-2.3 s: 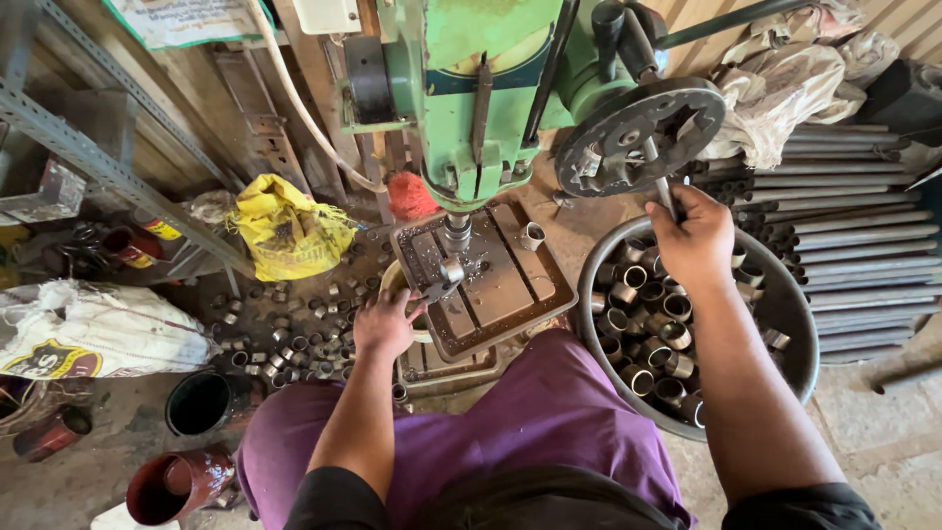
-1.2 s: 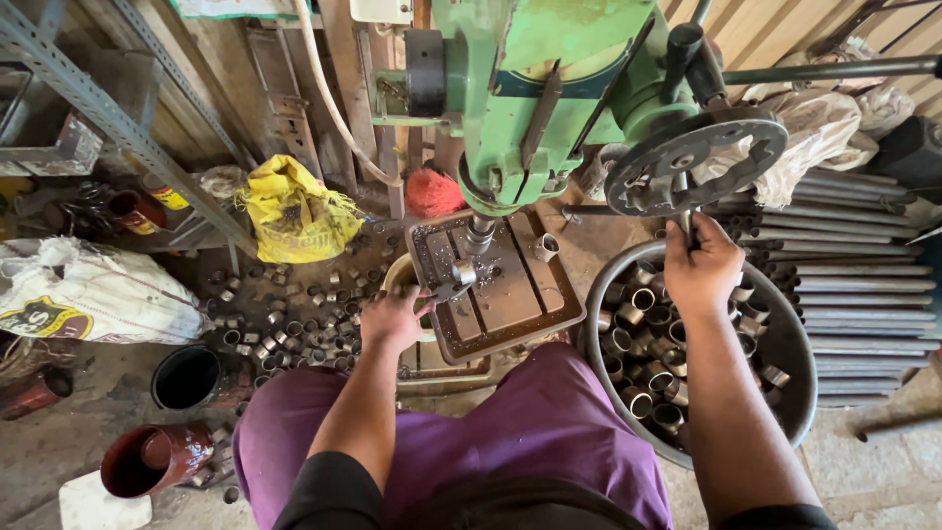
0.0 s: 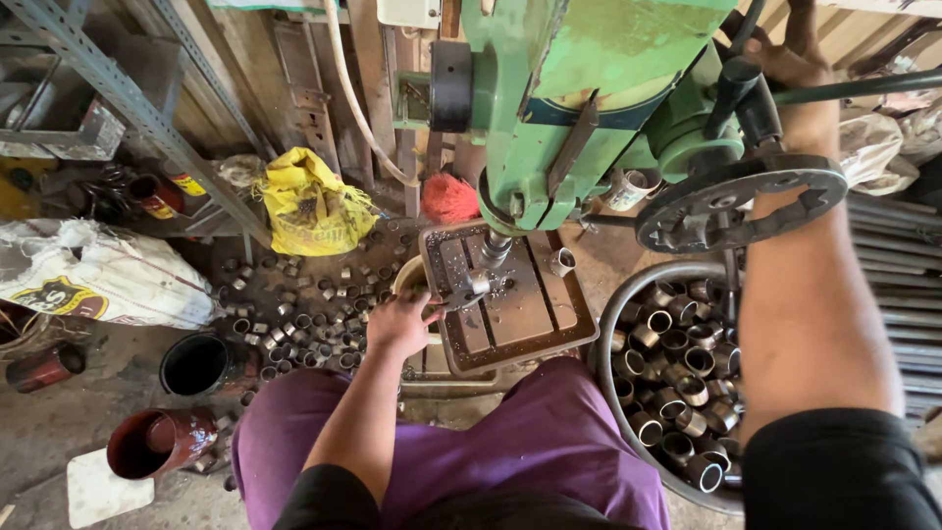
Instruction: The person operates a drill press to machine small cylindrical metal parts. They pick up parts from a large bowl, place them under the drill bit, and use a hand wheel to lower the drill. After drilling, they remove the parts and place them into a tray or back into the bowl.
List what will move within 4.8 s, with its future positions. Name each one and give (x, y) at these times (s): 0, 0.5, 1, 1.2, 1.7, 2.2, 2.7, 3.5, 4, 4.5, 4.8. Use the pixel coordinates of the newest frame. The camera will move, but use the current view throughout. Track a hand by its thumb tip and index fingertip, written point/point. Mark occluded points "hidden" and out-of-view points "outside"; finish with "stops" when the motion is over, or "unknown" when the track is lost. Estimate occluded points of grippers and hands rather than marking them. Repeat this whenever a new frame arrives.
drill press hand wheel with feed levers: (739, 203) (757, 208) (745, 202) (747, 202) (733, 188) (784, 213) stops
metal pliers: (455, 302) (456, 301) (454, 300) (454, 299) (456, 298) (439, 299) (419, 298) (357, 310) (524, 351) (538, 360) (530, 362)
short steel pipe sleeve: (478, 283) (479, 284) (478, 283) (479, 282) (481, 280) (463, 279) (442, 274) hidden hidden hidden hidden
short steel pipe sleeve: hidden hidden hidden hidden hidden hidden hidden (708, 363) (637, 366) (586, 363) (574, 365)
left hand: (439, 313)/(429, 303) (442, 315)/(433, 296) (440, 312)/(430, 299) (441, 313)/(429, 299) (439, 310)/(432, 303) (423, 319)/(415, 303) (400, 324)/(392, 304) (363, 336)/(355, 317) (487, 372)/(503, 363) (495, 387)/(512, 373) (493, 400)/(514, 378)
right hand: (766, 50)/outside (807, 189)/(780, 163) (729, 250)/(741, 247) (724, 246)/(733, 232) (695, 237)/(704, 230) (796, 266)/(921, 220) (786, 323)/(858, 294) (720, 366)/(714, 357) (649, 358)/(644, 336) (579, 392)/(585, 338) (575, 396)/(576, 339)

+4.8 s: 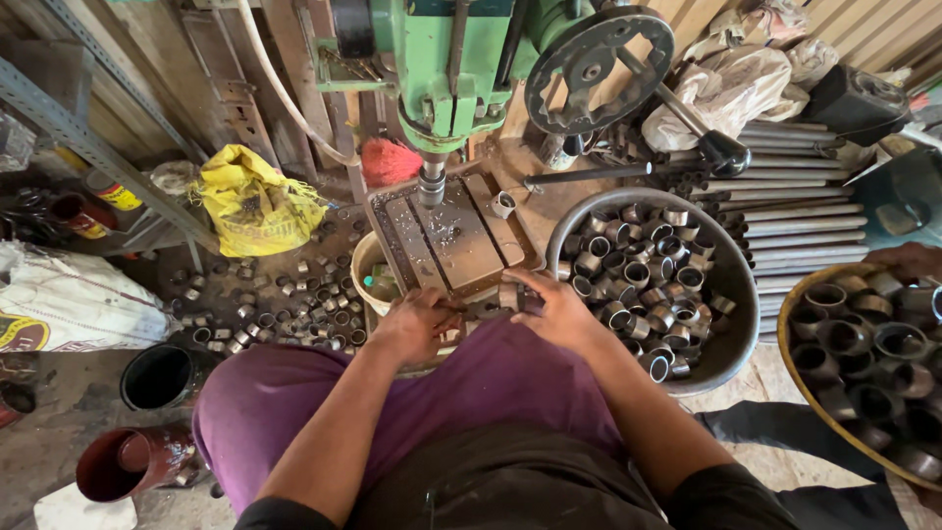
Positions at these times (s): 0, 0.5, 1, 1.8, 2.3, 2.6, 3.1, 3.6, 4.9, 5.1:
drill press hand wheel with feed levers: (599, 71) (599, 71) (599, 71) (603, 91) (599, 88) (602, 91) (604, 91) (606, 92) (599, 92) (612, 97)
metal pliers: (471, 302) (439, 295) (405, 265) stops
short steel pipe sleeve: (509, 296) (465, 275) (426, 243) stops
left hand: (441, 341)/(459, 320) (427, 304)/(415, 288) (394, 277)/(385, 267) stops
right hand: (515, 323)/(507, 270) (567, 270)/(578, 241) (710, 108)/(727, 92) (629, 166)/(637, 142) (616, 162)/(627, 145) (615, 164)/(626, 149) (612, 162)/(621, 148) (609, 161)/(618, 148) (663, 8)/outside (652, 104)/(645, 56)

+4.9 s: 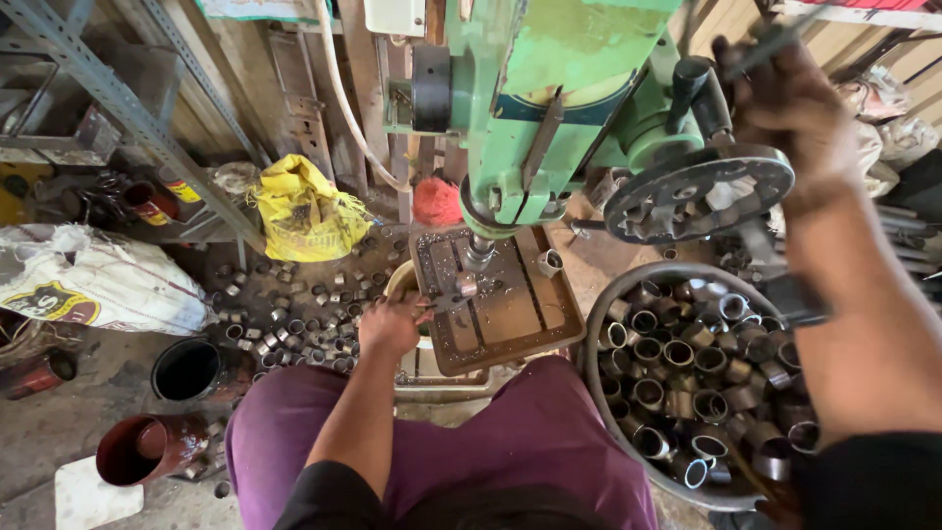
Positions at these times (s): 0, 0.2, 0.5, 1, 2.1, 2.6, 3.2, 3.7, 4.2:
drill press hand wheel with feed levers: (699, 194) (709, 196) (708, 196) (707, 193) (712, 178) stops
metal pliers: (443, 302) (446, 301) (445, 299) (446, 299) (449, 298) (447, 303) (361, 305) (328, 314) (343, 324)
left hand: (429, 314)/(419, 302) (430, 313)/(419, 300) (430, 311)/(418, 299) (431, 312)/(421, 301) (436, 308)/(428, 296) (438, 320)/(427, 304) (373, 323)/(359, 302) (343, 340)/(340, 309) (359, 340)/(341, 320)
right hand: (781, 107)/(763, 37) (746, 199)/(743, 143) (697, 255)/(691, 232) (705, 248)/(717, 240) (832, 242)/outside (827, 254)/outside (709, 350)/(719, 337) (676, 347)/(693, 324) (692, 350)/(695, 321)

